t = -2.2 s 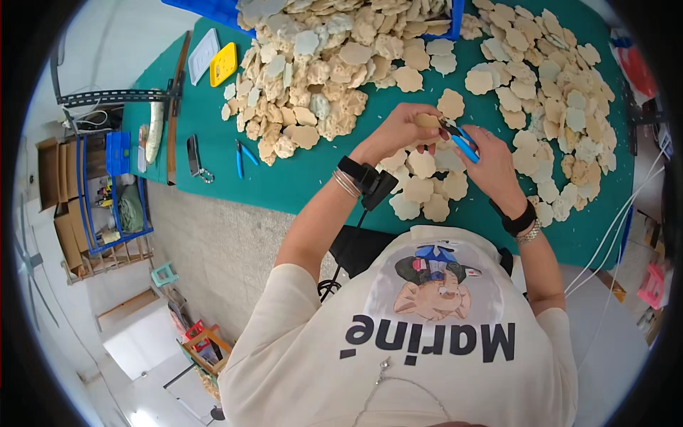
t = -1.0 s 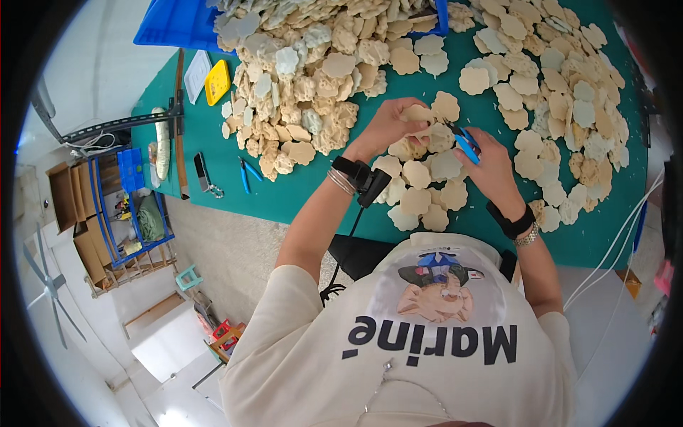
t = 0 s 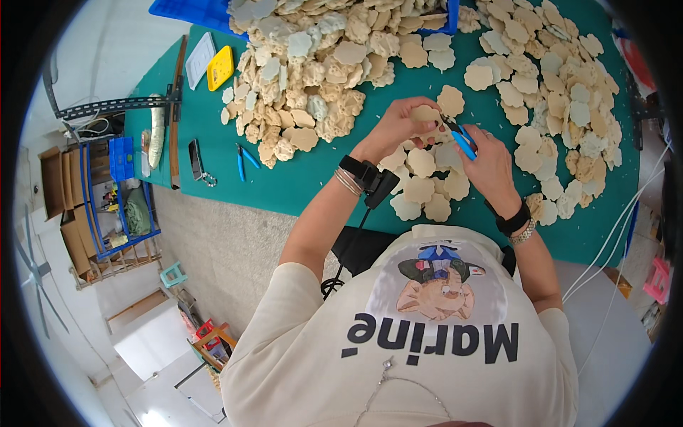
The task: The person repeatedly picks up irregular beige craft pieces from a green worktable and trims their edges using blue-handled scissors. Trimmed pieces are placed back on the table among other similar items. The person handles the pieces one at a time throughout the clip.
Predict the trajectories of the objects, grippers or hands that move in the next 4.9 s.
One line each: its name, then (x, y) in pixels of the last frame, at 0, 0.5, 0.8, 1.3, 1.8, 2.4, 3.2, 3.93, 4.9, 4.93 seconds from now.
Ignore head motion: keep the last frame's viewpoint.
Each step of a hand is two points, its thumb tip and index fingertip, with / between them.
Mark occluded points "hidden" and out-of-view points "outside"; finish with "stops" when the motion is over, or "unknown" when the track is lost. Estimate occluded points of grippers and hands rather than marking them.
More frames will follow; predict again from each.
blue-handled cutters: (461, 139) (469, 135) (469, 133) (469, 136) (489, 130) (476, 125) (466, 141) (467, 146) (473, 146) (476, 144)
beige flower-shaped piece: (425, 114) (431, 111) (433, 109) (433, 111) (443, 128) (443, 128) hidden hidden hidden hidden
beige flower-shaped piece: (413, 54) (413, 54) (413, 54) (413, 54) (413, 54) (429, 87) (431, 122) stops
left hand: (437, 124)/(441, 114) (443, 119)/(444, 110) (446, 116)/(447, 107) (446, 120)/(446, 110) (418, 86)/(427, 78) (439, 96)/(441, 88) (439, 131)/(448, 117) (436, 138)/(447, 124) (439, 133)/(445, 125) (441, 134)/(448, 127)
right hand: (458, 147)/(465, 129) (460, 139)/(467, 129) (462, 139)/(471, 125) (465, 141)/(470, 126) (478, 131)/(484, 125) (467, 129)/(477, 113) (461, 149)/(469, 127) (463, 157)/(468, 130) (464, 151)/(467, 136) (467, 149)/(470, 137)

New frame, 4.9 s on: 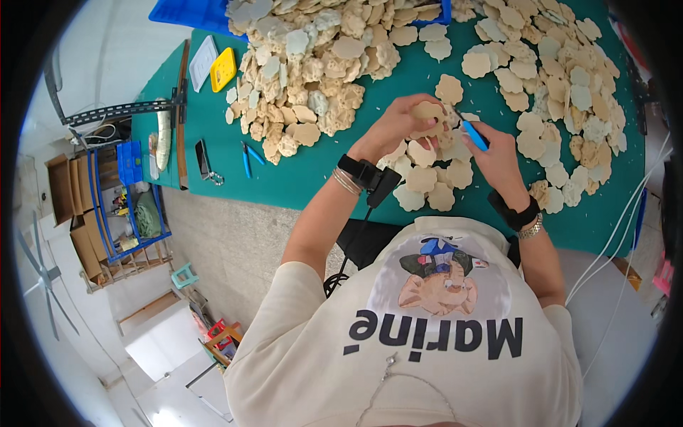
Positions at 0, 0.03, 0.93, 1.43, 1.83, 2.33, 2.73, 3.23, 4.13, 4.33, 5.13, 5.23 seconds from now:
blue-handled cutters: (473, 133) (476, 132) (500, 120) (486, 116) (482, 123) (482, 125) (509, 125) (487, 115) (474, 126) (474, 128) (497, 124) (495, 124)
beige flower-shaped piece: (428, 112) (428, 111) (454, 141) stops
pale grey flower-shaped piece: (438, 48) (438, 48) (451, 51) (450, 90) (443, 97) (445, 99) (472, 123) stops
pale grey flower-shaped piece: (432, 33) (432, 33) (432, 33) (432, 33) (432, 33) (432, 33) (439, 42) (440, 79) (437, 101) (437, 102) (443, 84) (443, 84)
left hand: (437, 121)/(444, 113) (440, 122)/(446, 115) (460, 60)/(448, 48) (463, 98)/(465, 91) (458, 107)/(460, 96) (457, 109)/(461, 102) (440, 69)/(453, 63) (448, 85)/(443, 78) (447, 112)/(452, 103) (449, 111)/(453, 104) (412, 98)/(421, 86) (409, 99)/(415, 93)
right hand: (465, 138)/(467, 124) (468, 137)/(470, 124) (491, 122)/(500, 110) (479, 124)/(487, 103) (476, 131)/(483, 109) (477, 130)/(481, 118) (499, 125)/(504, 119) (478, 120)/(486, 103) (471, 133)/(476, 112) (471, 131)/(474, 117) (487, 124)/(494, 115) (486, 124)/(493, 115)

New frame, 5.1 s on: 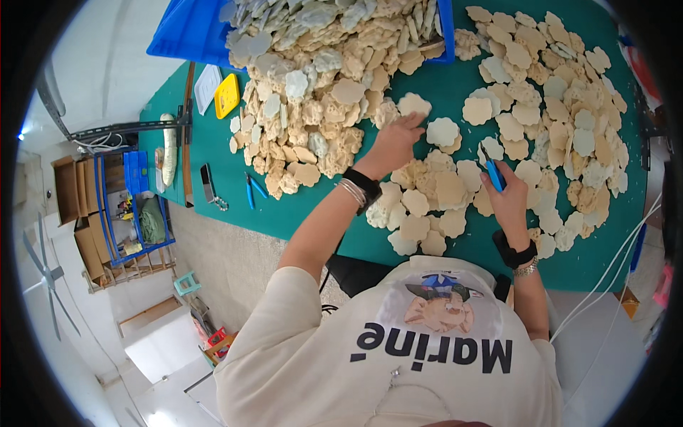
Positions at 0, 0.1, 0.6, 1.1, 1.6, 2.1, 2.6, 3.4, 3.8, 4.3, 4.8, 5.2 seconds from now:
blue-handled cutters: (494, 173) (492, 173) (488, 179) (465, 175) (430, 205) (427, 206) (425, 206) (451, 195) (445, 196) (437, 199) stops
cream flower-shaped piece: (414, 106) (419, 116) (424, 109) (403, 188) (384, 208) (388, 205) (387, 204) (394, 207) (394, 207) (394, 207) hidden hidden
tan flower-shaped piece: hidden hidden hidden hidden hidden hidden hidden (360, 135) (387, 157) (388, 177) (397, 196) (400, 195)
left hand: (412, 141)/(421, 127) (408, 143)/(415, 137) (428, 111)/(412, 102) (404, 179)/(408, 168) (396, 209)/(400, 199) (399, 208)/(401, 196) (396, 207)/(400, 199) (363, 146)/(356, 134) (375, 161)/(380, 160) (394, 184)/(392, 164) (399, 190)/(390, 177) (403, 193)/(394, 177)
right hand: (484, 174)/(491, 163) (483, 175)/(491, 163) (478, 181)/(488, 165) (457, 184)/(463, 160) (427, 218)/(425, 191) (426, 217)/(423, 194) (423, 215)/(424, 200) (440, 202)/(447, 185) (434, 202)/(440, 185) (424, 210)/(432, 186) (428, 208)/(435, 185) (434, 209)/(435, 187)

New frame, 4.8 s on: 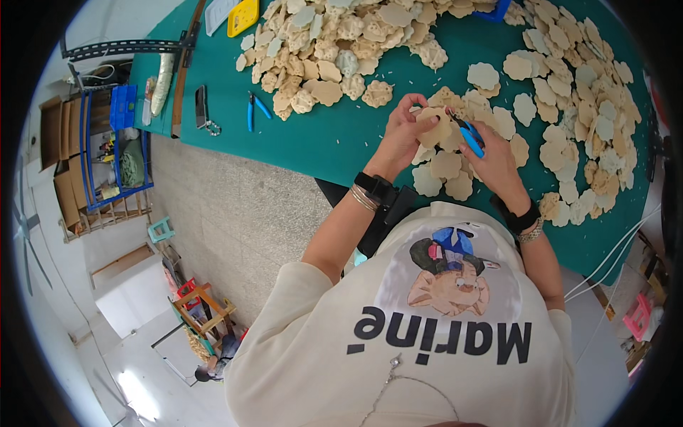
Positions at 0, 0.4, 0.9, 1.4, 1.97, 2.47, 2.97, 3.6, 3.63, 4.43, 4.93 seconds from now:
blue-handled cutters: (470, 137) (471, 137) (471, 140) (499, 139) (499, 146) (496, 142) (485, 136) (480, 138) (480, 139) (493, 138) (472, 137)
tan flower-shaped piece: (432, 125) (435, 126) (433, 128) (418, 138) stops
cream embossed flower piece: (431, 53) (431, 53) (431, 53) (431, 53) (426, 68) (442, 93) (442, 119) (439, 122) (439, 122) (447, 139) (447, 139)
tan embossed flower piece: (377, 94) (377, 94) (377, 94) (377, 94) (377, 94) (377, 94) (377, 94) (377, 94) (377, 94) (371, 86) (436, 118)
left hand: (438, 117)/(429, 104) (440, 121)/(432, 104) (437, 126)/(432, 107) (439, 96)/(442, 87) (415, 78)/(430, 59) (432, 81)/(440, 76) (451, 121)/(457, 110) (451, 126)/(455, 115) (451, 126)/(455, 116) (387, 101)/(386, 84) (447, 127)/(449, 115)
right hand: (461, 145)/(470, 125) (468, 147)/(471, 126) (469, 146)/(469, 133) (490, 143)/(494, 131) (491, 150)/(498, 135) (487, 147)/(495, 129) (476, 145)/(483, 121) (478, 143)/(476, 129) (477, 143)/(476, 131) (482, 142)/(487, 127) (466, 146)/(469, 124)

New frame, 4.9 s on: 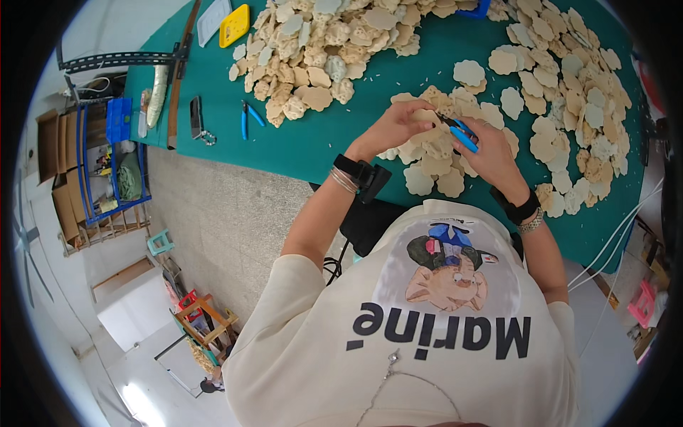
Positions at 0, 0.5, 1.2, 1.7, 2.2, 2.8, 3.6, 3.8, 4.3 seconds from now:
blue-handled cutters: (461, 133) (460, 134) (463, 135) (489, 123) (482, 129) (490, 131) (476, 141) (476, 140) (457, 135)
tan embossed flower piece: (424, 116) (424, 117) (424, 116) (446, 105) (446, 105) (446, 105) (446, 105) (446, 105) hidden
tan flower-shaped piece: (316, 98) (316, 98) (316, 98) (302, 98) (365, 94) hidden hidden hidden hidden
cream flower-shaped piece: hidden hidden hidden hidden hidden (353, 86) (380, 94) (371, 89) (412, 119)
left hand: (435, 125)/(437, 114) (432, 127)/(436, 115) (433, 127)/(440, 118) (328, 93)/(312, 83) (362, 94)/(361, 91) (368, 98)/(361, 82) (387, 106)/(376, 90) (379, 100)/(374, 86) (423, 118)/(429, 108)
right hand: (455, 142)/(457, 121) (462, 143)/(460, 122) (460, 141)/(461, 127) (475, 124)/(479, 114) (469, 130)/(475, 116) (475, 129)/(482, 115) (465, 143)/(473, 124) (464, 143)/(471, 124) (450, 144)/(456, 120)

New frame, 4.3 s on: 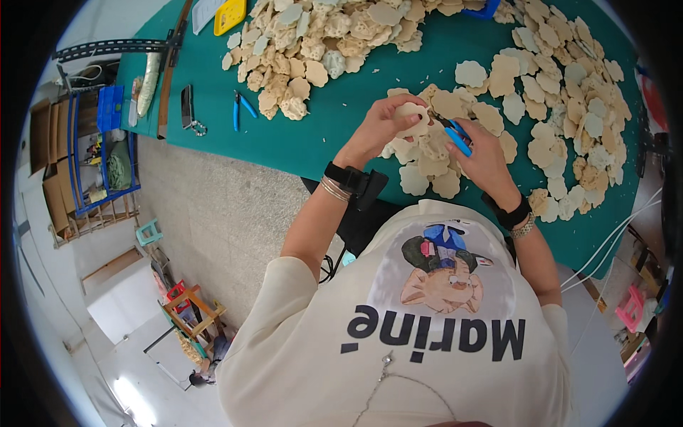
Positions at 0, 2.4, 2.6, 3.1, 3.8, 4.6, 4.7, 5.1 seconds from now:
blue-handled cutters: (456, 136) (452, 139) (456, 143) (453, 145) (454, 143) (463, 164) (461, 164) (535, 146)
ivory embossed flower piece: (293, 108) (331, 115) (387, 114) (413, 129) (416, 127) (436, 134) (444, 132) hidden
heap of beige flower pieces: (439, 142) (439, 142) (439, 142) (439, 142) (439, 142) (445, 132) (449, 128) (526, 111)
left hand: (422, 117)/(429, 107) (322, 118)/(317, 105) (379, 115)/(378, 98) (421, 127)/(413, 107) (424, 127)/(421, 108) (417, 183)/(434, 124) (426, 176)/(447, 123) (496, 128)/(532, 103)
right hand: (449, 145)/(455, 120) (449, 146)/(452, 133) (448, 152)/(453, 133) (442, 155)/(452, 135) (448, 152)/(452, 133) (454, 176)/(469, 137) (454, 181)/(469, 135) (523, 150)/(543, 129)

